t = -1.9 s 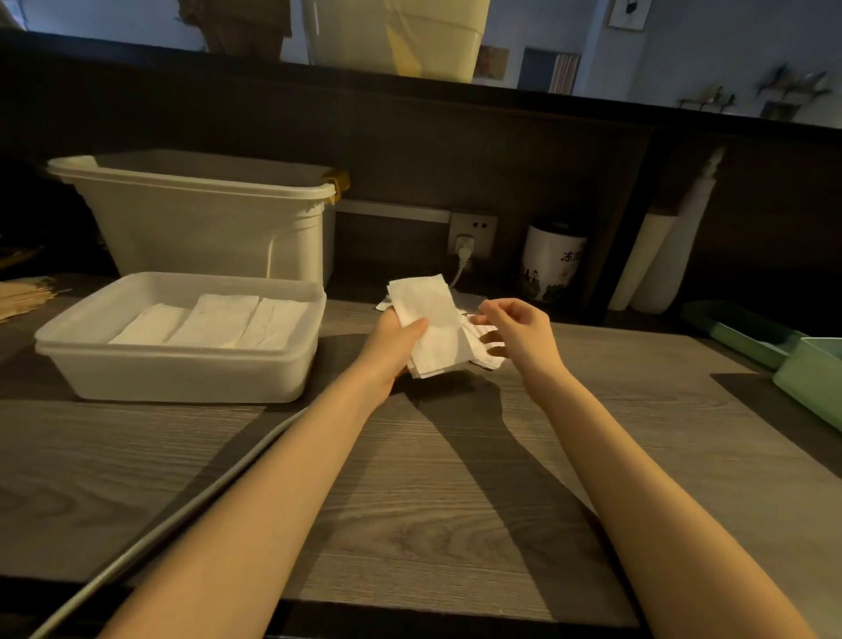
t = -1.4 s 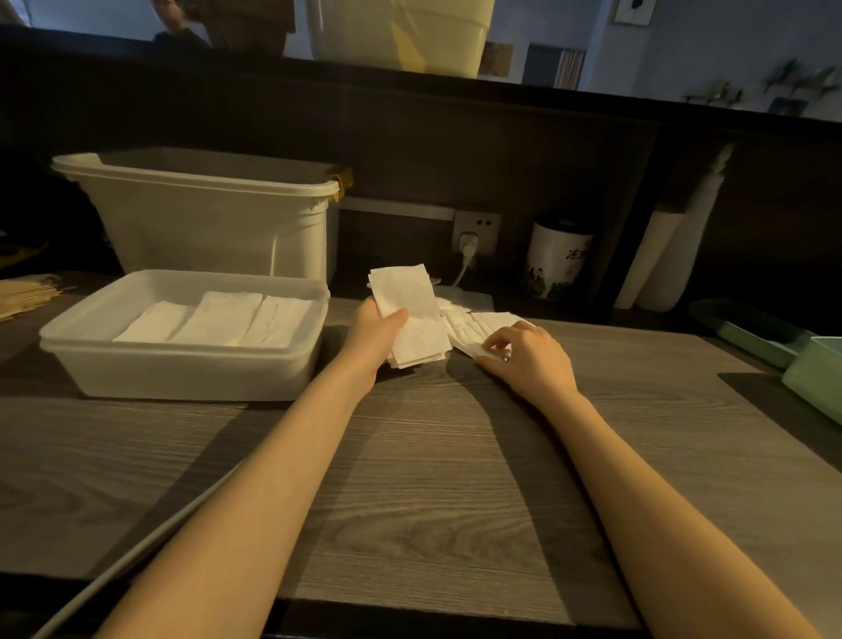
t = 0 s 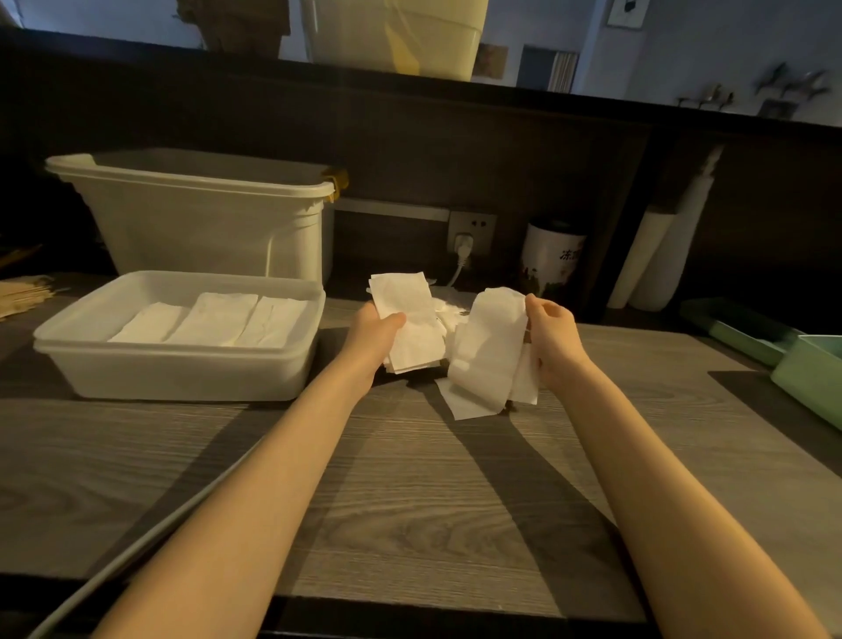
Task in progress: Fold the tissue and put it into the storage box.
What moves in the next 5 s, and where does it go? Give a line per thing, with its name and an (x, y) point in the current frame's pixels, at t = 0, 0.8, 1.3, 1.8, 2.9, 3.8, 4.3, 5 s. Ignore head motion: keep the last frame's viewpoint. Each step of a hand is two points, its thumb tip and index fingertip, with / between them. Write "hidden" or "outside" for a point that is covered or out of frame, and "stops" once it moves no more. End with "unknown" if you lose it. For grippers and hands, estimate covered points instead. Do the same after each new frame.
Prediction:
stack of folded white tissues: (409, 321) (414, 325) (408, 320) (456, 352) (421, 322) (411, 330) (469, 362) (450, 353)
folded white tissue: (489, 343) (483, 382) (482, 354) (481, 352) hidden hidden hidden hidden
folded white tissues: (521, 377) (523, 388) (523, 388) (523, 388) (490, 372) (504, 323) (478, 313) (496, 307)
left hand: (400, 312)/(390, 302) (407, 315)/(396, 304) (396, 299)/(388, 294) (454, 328)/(465, 327) (423, 318)/(410, 300) (408, 318)/(392, 310) (452, 318)/(472, 313) (437, 329)/(438, 328)
right hand: (530, 293)/(516, 298) (505, 356)/(511, 359) (498, 317)/(502, 319) (485, 300)/(486, 302) (504, 358)/(530, 355) (516, 309)/(516, 304) (498, 304)/(495, 300) (532, 288)/(515, 290)

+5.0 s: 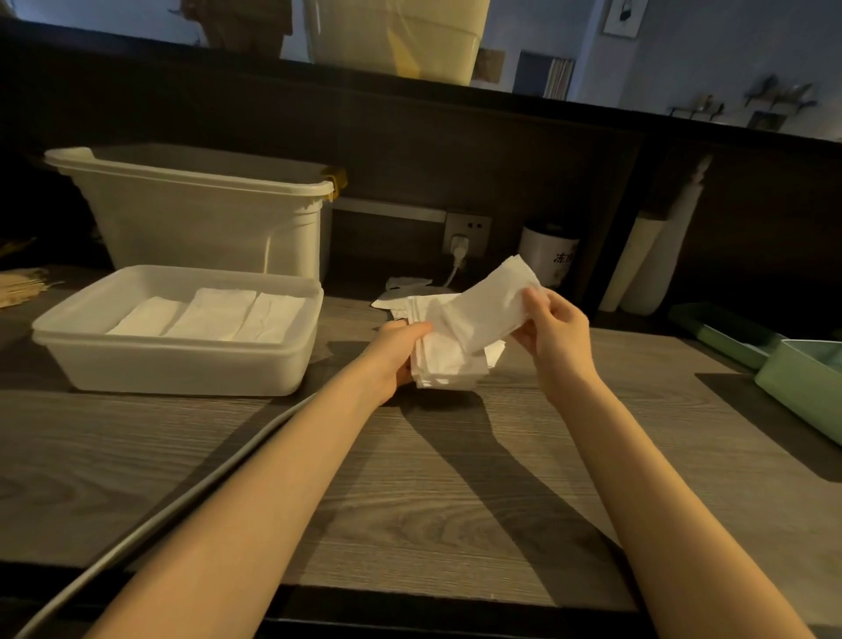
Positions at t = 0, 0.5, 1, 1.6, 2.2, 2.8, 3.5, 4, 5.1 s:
stack of folded white tissues: (445, 350) (462, 359) (457, 344) (465, 327) (463, 347) (489, 327) (289, 250) (191, 273) (160, 314)
folded white tissues: (491, 306) (470, 349) hidden hidden hidden hidden hidden hidden hidden
left hand: (432, 326)/(433, 326) (442, 319)/(454, 329) (452, 319)/(437, 319) (451, 328)/(428, 300) (448, 356)/(426, 311) (493, 329)/(473, 317) (267, 214)/(263, 216) (61, 229)/(88, 244) (75, 249)/(100, 258)
right hand: (526, 288)/(510, 289) (490, 306)/(502, 283) (477, 309)/(487, 308) (481, 326)/(515, 293) (471, 358)/(492, 317) (504, 279)/(522, 263) (262, 222)/(271, 251) (171, 260)/(190, 271) (140, 292)/(164, 300)

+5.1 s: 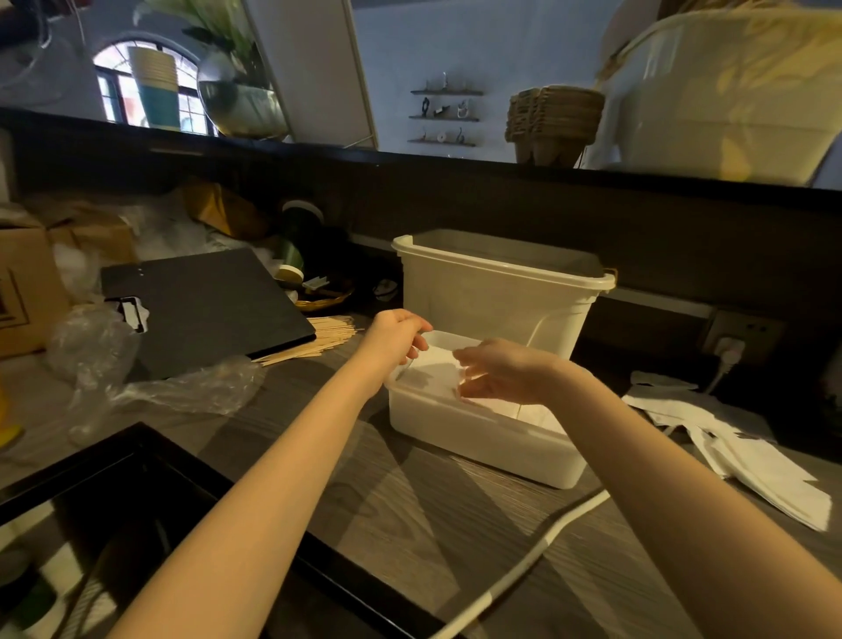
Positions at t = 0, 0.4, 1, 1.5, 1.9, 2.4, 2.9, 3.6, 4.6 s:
stack of folded white tissues: (435, 372) (413, 370) stops
stack of folded white tissues: (770, 474) (770, 474) (770, 474) (795, 472) (811, 454) (819, 451) (799, 444) (773, 421) (770, 428)
left hand: (420, 320)/(433, 328) (549, 302)/(559, 313) (691, 373)/(713, 391) (674, 395)/(705, 416) (690, 393)/(709, 402) (745, 415)/(742, 407) (715, 402)/(733, 407) (692, 387)/(700, 387) (719, 421)/(695, 398)
right hand: (451, 358)/(454, 365) (581, 326)/(568, 337) (754, 424)/(751, 420) (730, 459)/(738, 439) (775, 427)/(772, 414) (778, 407)/(760, 395) (762, 418)/(762, 387) (737, 411)/(766, 384) (738, 396)/(758, 393)

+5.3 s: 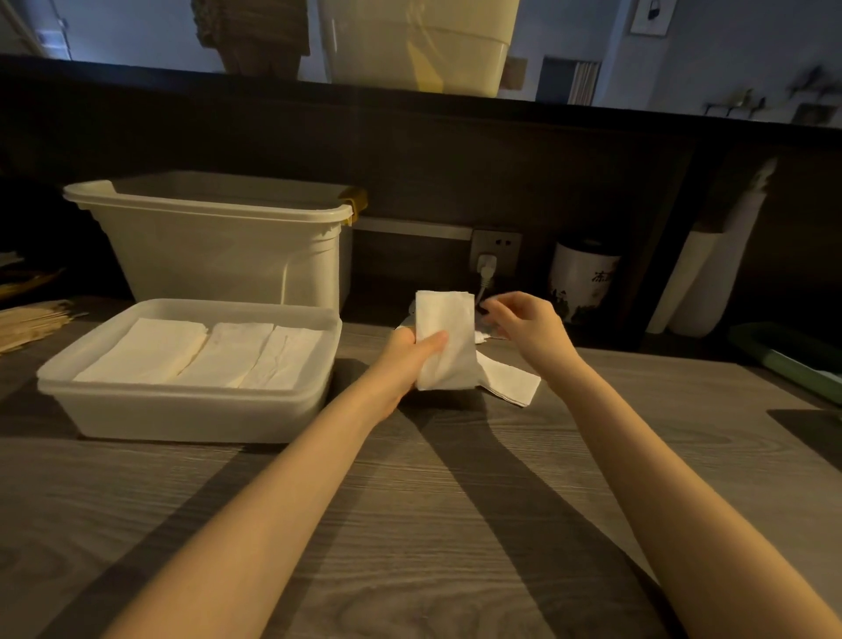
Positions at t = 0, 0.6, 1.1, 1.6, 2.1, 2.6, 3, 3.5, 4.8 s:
stack of folded white tissues: (446, 340) (409, 336) (425, 341) (442, 344) (404, 323) (404, 323) (400, 325) (443, 350) (399, 336)
folded white tissue: (508, 381) (494, 376) (466, 309) (443, 322) hidden hidden hidden hidden hidden
folded white tissue: hidden (459, 365) (459, 365) (458, 363) (456, 362) (453, 359) (475, 324) (454, 338) hidden
left hand: (447, 329)/(438, 325) (401, 320)/(395, 327) (419, 322)/(423, 324) (452, 326)/(446, 322) (398, 316)/(388, 302) (397, 318)/(388, 304) (391, 313)/(385, 305) (421, 312)/(444, 317) (390, 327)/(383, 322)
right hand: (488, 297)/(482, 298) (476, 380)/(490, 347) (467, 291)/(470, 282) (447, 311)/(451, 305) (455, 346)/(478, 331) (436, 382)/(457, 331) (498, 298)/(495, 299) (463, 303)/(465, 293) (453, 339)/(456, 316)

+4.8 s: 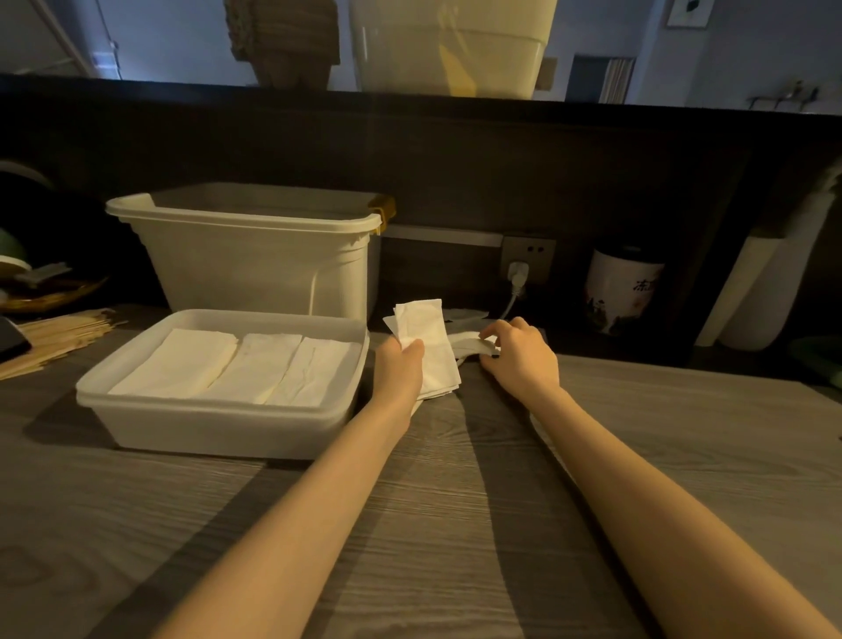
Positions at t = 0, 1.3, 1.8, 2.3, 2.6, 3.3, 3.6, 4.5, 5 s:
stack of folded white tissues: (426, 348) (449, 358) (512, 400) (459, 356) (439, 354) (473, 387) (496, 378) (485, 373) (511, 375)
folded white tissue: (471, 345) (536, 345) (525, 386) hidden hidden hidden hidden hidden hidden
folded white tissue: hidden (521, 401) (521, 401) (521, 401) (510, 400) (503, 368) (500, 377) hidden hidden
left hand: (417, 339)/(410, 333) (438, 340)/(428, 337) (502, 332)/(527, 358) (459, 342)/(448, 329) (437, 340)/(423, 330) (471, 345)/(475, 357) (485, 337)/(493, 349) (477, 386)/(456, 333) (516, 388)/(498, 350)
right hand: (482, 351)/(484, 327) (551, 284)/(547, 289) (512, 323)/(516, 304) (540, 354)/(554, 349) (511, 397)/(539, 389) (498, 351)/(505, 322) (496, 359)/(518, 305) (499, 397)/(515, 354) (516, 340)/(530, 320)

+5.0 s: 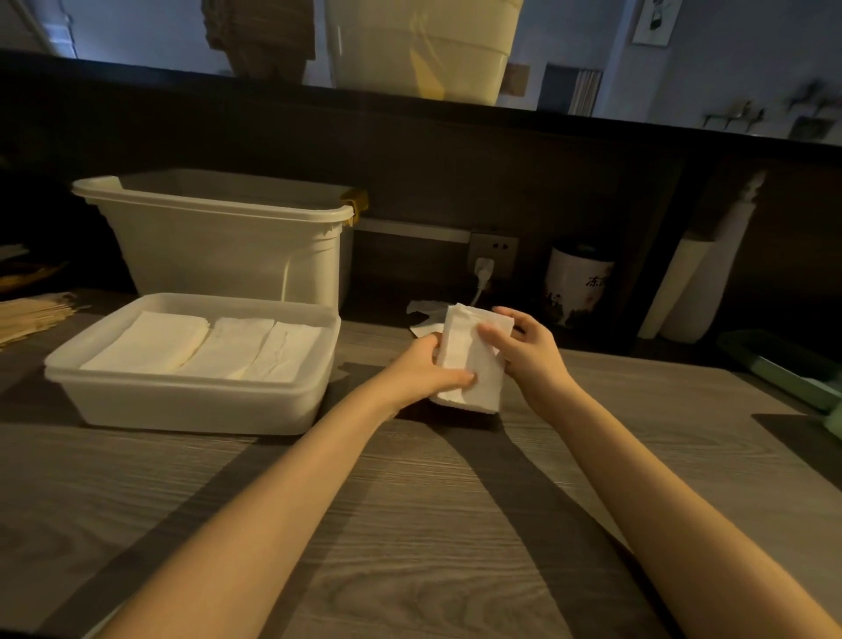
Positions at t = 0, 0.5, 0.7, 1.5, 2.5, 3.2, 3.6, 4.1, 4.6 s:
stack of folded white tissues: (472, 358) (435, 316) (367, 301) (159, 321) (130, 338) stops
left hand: (476, 371)/(462, 337) (422, 291)/(414, 283) (356, 271)/(346, 265) (48, 281)/(67, 296) (66, 288)/(102, 289) (391, 266)/(411, 281) (397, 292)/(416, 301) (394, 302)/(413, 310) (400, 315)/(417, 325)
right hand: (477, 327)/(491, 310) (433, 276)/(447, 274) (365, 283)/(366, 298) (175, 319)/(197, 321) (159, 307)/(182, 312) (439, 284)/(435, 289) (449, 324)/(465, 300) (425, 323)/(447, 321) (450, 327)/(452, 317)

